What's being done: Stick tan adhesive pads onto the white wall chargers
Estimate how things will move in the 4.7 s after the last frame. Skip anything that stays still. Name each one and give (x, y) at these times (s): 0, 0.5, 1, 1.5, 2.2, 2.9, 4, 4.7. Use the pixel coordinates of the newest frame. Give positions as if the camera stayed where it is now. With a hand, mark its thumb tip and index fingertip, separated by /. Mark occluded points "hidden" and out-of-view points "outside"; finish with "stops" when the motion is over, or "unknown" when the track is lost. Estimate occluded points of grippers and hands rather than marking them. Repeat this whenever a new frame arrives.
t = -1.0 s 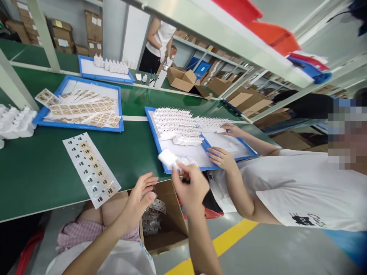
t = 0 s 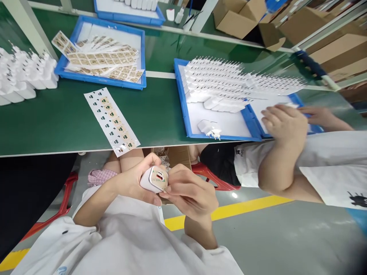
white wall charger: (154, 180) (156, 182) (160, 180) (162, 155) (229, 126) (224, 128) stops
white wall charger: hidden hidden hidden hidden hidden (219, 93) (146, 152) (152, 155)
tan pad backing film: (159, 178) (161, 181) (172, 171) hidden hidden hidden hidden hidden
tan pad backing film: hidden hidden hidden hidden hidden hidden (149, 154) (156, 155)
left hand: (160, 213)/(152, 170) (171, 211)/(158, 177) (163, 190)/(168, 179) (171, 160)/(168, 151) (175, 146)/(175, 144) (172, 145)/(176, 148) (152, 157)/(148, 144) (157, 163)/(152, 152)
right hand: (163, 189)/(163, 194) (167, 189)/(164, 198) (182, 163)/(178, 169) unknown

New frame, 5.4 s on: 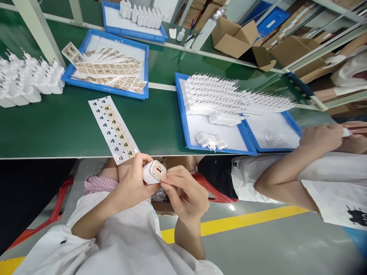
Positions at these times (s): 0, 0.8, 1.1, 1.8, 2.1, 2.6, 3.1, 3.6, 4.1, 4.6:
white wall charger: (154, 172) (156, 163) (156, 155) (242, 139) (235, 141) (235, 141) (235, 141) (235, 141) hidden hidden
white wall charger: hidden hidden hidden hidden (221, 112) (222, 113) (169, 150) (159, 165) (161, 177) (161, 178)
tan pad backing film: (158, 170) (173, 175) hidden hidden hidden hidden hidden hidden hidden hidden
tan pad backing film: hidden hidden hidden hidden hidden hidden hidden (159, 166) (162, 177) (165, 178)
left hand: (161, 181)/(152, 165) (166, 170)/(156, 159) (163, 156)/(157, 155) (183, 162)/(182, 160) (174, 154)/(176, 157) (170, 155)/(173, 159) (171, 151)/(174, 148) (162, 170)/(165, 162) (169, 181)/(169, 174) (165, 184)/(166, 171)
right hand: (162, 179)/(159, 183) (168, 168)/(168, 171) (154, 177)/(154, 176) (244, 134)/(240, 138) (239, 131)/(231, 135) (213, 113)/(220, 106) (177, 169)/(165, 164) (168, 170)/(167, 166) (170, 183)/(173, 180) (172, 186)/(173, 188)

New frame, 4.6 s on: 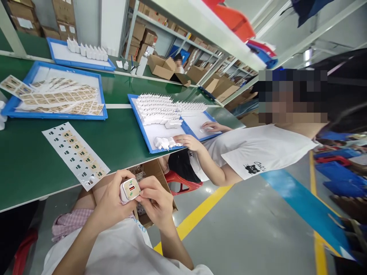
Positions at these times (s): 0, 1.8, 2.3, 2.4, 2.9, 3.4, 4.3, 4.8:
white wall charger: (130, 190) (137, 176) (151, 168) (168, 158) (179, 141) stops
white wall charger: hidden hidden hidden hidden hidden hidden (140, 159) (127, 180)
left hand: (135, 194)/(133, 182) (140, 179)/(140, 168) (153, 167)/(149, 162) (153, 168)/(150, 162) (142, 164)/(145, 163) (142, 164)/(145, 165) (141, 159)/(145, 156) (127, 180)/(131, 176)
right hand: (137, 194)/(136, 196) (139, 181)/(140, 177) (153, 172)/(156, 160) (168, 159)/(171, 150) (180, 138)/(178, 137) (180, 130)/(178, 124) (153, 167)/(144, 163) (131, 184)/(126, 184)

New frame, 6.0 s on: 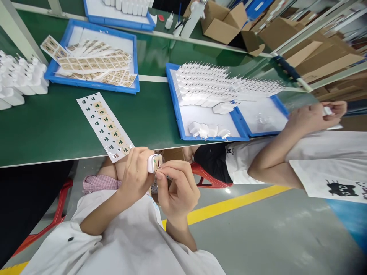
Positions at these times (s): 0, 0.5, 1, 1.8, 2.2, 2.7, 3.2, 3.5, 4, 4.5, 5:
white wall charger: (154, 163) (152, 165) (156, 155) (238, 130) (232, 128) (233, 129) hidden hidden hidden hidden hidden
white wall charger: hidden hidden hidden hidden (226, 102) (226, 101) (229, 114) (162, 148) (163, 162) stops
tan pad backing film: (158, 163) (182, 158) hidden hidden hidden hidden hidden hidden hidden hidden hidden
tan pad backing film: hidden hidden hidden hidden hidden hidden hidden (161, 149) (165, 156) (169, 164) (168, 162)
left hand: (157, 161)/(156, 156) (162, 163)/(155, 157) (169, 161)/(163, 149) (194, 154)/(195, 145) (182, 149)/(185, 148) (180, 149)/(182, 149) (183, 149)/(183, 144) (174, 153)/(167, 148) (165, 159)/(169, 161) (166, 162)/(170, 164) (165, 159)/(166, 156)
right hand: (161, 170)/(156, 173) (187, 154)/(181, 159) unknown

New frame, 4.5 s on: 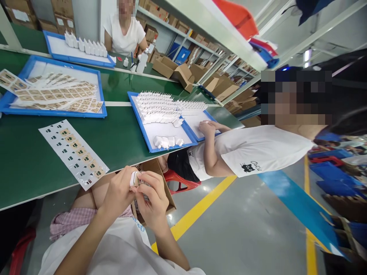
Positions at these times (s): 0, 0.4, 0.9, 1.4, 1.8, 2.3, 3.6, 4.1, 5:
white wall charger: (135, 180) (134, 178) (131, 180) (131, 174) (154, 163) (184, 139) (184, 142) stops
white wall charger: (178, 122) (178, 122) (178, 122) (178, 122) (178, 122) (178, 122) (124, 174) (118, 181) (121, 182)
tan pad backing film: (137, 180) (137, 177) (159, 169) hidden hidden hidden hidden hidden hidden
tan pad backing film: hidden hidden hidden hidden hidden hidden (120, 170) (120, 178) (123, 181)
left hand: (135, 177)/(139, 179) (134, 175)/(135, 172) (141, 178)/(135, 173) (141, 177)/(136, 168) (150, 173)/(146, 162) (142, 166)/(140, 161) (138, 171)/(133, 164) (126, 190)/(120, 173) (131, 187)/(124, 181)
right hand: (137, 183)/(134, 190) (141, 182)/(135, 184) (163, 166)/(158, 169) (135, 184)/(135, 177) (157, 166)/(158, 158) (183, 139)/(185, 138) (132, 186)/(131, 186) (124, 185)/(118, 185) (126, 186)/(123, 192)

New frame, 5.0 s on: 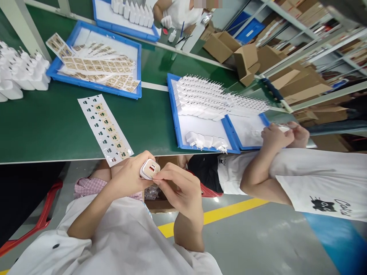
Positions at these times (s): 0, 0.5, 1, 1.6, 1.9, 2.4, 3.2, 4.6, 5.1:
white wall charger: (149, 170) (155, 176) (158, 165) (248, 148) (234, 143) stops
white wall charger: hidden hidden hidden hidden hidden hidden (213, 136) (156, 178) (153, 187)
tan pad backing film: (151, 169) (193, 154) hidden hidden hidden hidden hidden hidden hidden
tan pad backing film: hidden hidden hidden hidden hidden hidden hidden (159, 178) (158, 187)
left hand: (157, 177)/(151, 169) (155, 177)/(160, 175) (172, 170)/(163, 164) (176, 166)/(171, 158) (170, 159)/(166, 154) (170, 154)/(167, 153) (182, 161)/(180, 155) (168, 188)/(158, 171) (159, 216)/(160, 179)
right hand: (156, 175)/(153, 181) (193, 160)/(186, 161) (164, 168)/(160, 162) (247, 148)/(243, 146) (234, 140)/(232, 142) (239, 124)/(238, 122) (210, 145)/(212, 143) (161, 191)/(167, 180) (165, 195)/(163, 201)

